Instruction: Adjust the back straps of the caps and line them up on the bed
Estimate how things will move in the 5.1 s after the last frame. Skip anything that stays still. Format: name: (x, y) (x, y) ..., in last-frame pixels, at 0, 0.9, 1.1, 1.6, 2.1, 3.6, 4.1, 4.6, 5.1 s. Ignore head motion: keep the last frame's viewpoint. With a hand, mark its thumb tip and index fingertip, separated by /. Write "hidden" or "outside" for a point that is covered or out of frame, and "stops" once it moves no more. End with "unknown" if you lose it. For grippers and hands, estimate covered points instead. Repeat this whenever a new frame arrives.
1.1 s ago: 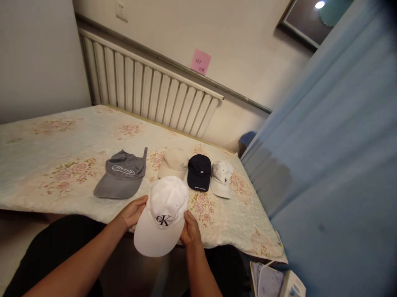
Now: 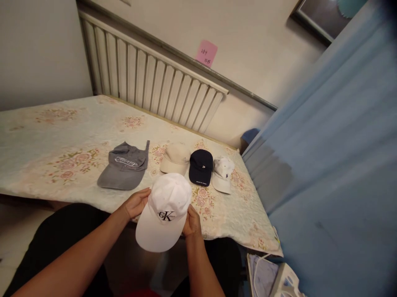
white CK cap: (165, 211) (173, 210) (172, 211) (173, 212) (172, 211) (178, 200) (180, 201) (189, 203) (192, 208)
left hand: (153, 192)/(155, 188) (159, 207)/(167, 197) (159, 207)/(167, 198) (159, 206)/(167, 197) (159, 206)/(167, 196) (161, 186)/(173, 186) (165, 186)/(176, 187) (169, 184)/(181, 181) (169, 186)/(182, 184)
right hand: (187, 204)/(185, 201) (196, 201)/(191, 198) (197, 201)/(193, 197) (199, 201)/(195, 197) (199, 200)/(195, 196) (191, 224)/(188, 214) (193, 224)/(190, 212) (200, 224)/(199, 212) (203, 224)/(203, 212)

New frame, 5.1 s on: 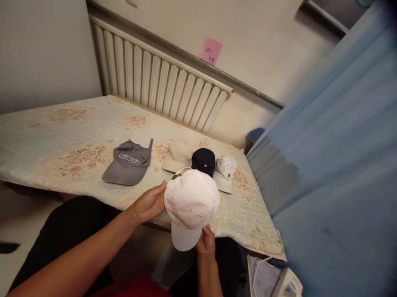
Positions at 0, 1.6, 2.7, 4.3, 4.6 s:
white CK cap: (190, 205) (190, 210) (221, 188) (219, 195) (219, 195)
right hand: (202, 222)/(203, 210) (209, 221)/(209, 212) (228, 207)/(226, 202) (232, 216)/(234, 212) (232, 213)/(233, 208)

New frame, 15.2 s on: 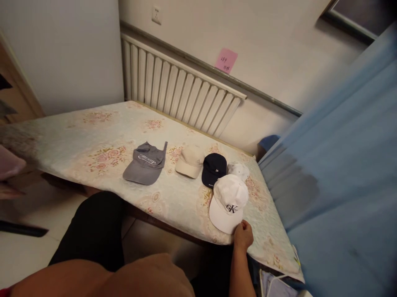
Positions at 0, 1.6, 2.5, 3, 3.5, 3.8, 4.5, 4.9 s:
gray cap with white lettering: (146, 163) (146, 163) (146, 163) (146, 163) (146, 163) (146, 164) (147, 161) (154, 160)
right hand: (241, 224)/(242, 220) (241, 224)/(241, 220) (241, 224)/(243, 221) (241, 225)/(245, 223) (240, 225)/(244, 222) (241, 225)/(244, 222) (242, 225)/(244, 223) (248, 232)/(250, 228)

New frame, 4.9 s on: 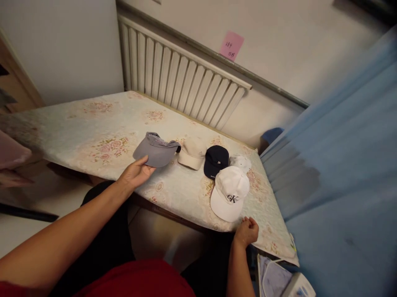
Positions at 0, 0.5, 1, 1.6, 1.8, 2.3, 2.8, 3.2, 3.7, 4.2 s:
gray cap with white lettering: (156, 151) (160, 151) (173, 182) (174, 185) (173, 189) (169, 214) (170, 218) (175, 214) (188, 173) (178, 194)
left hand: (149, 157)/(151, 147) (152, 159)/(154, 149) (164, 197)/(167, 190) (163, 194)/(168, 190) (156, 186)/(162, 185) (165, 189)/(174, 192) (164, 195)/(174, 191) (166, 194)/(176, 188) (171, 175)/(176, 173) (172, 200)/(172, 199)
right hand: (247, 220)/(250, 217) (238, 221)/(239, 217) (204, 205)/(205, 205) (183, 206)/(183, 204) (184, 210)/(183, 208) (191, 221)/(188, 217) (191, 222)/(192, 211) (208, 210)/(201, 204) (200, 187)/(202, 177) (194, 199)/(194, 196)

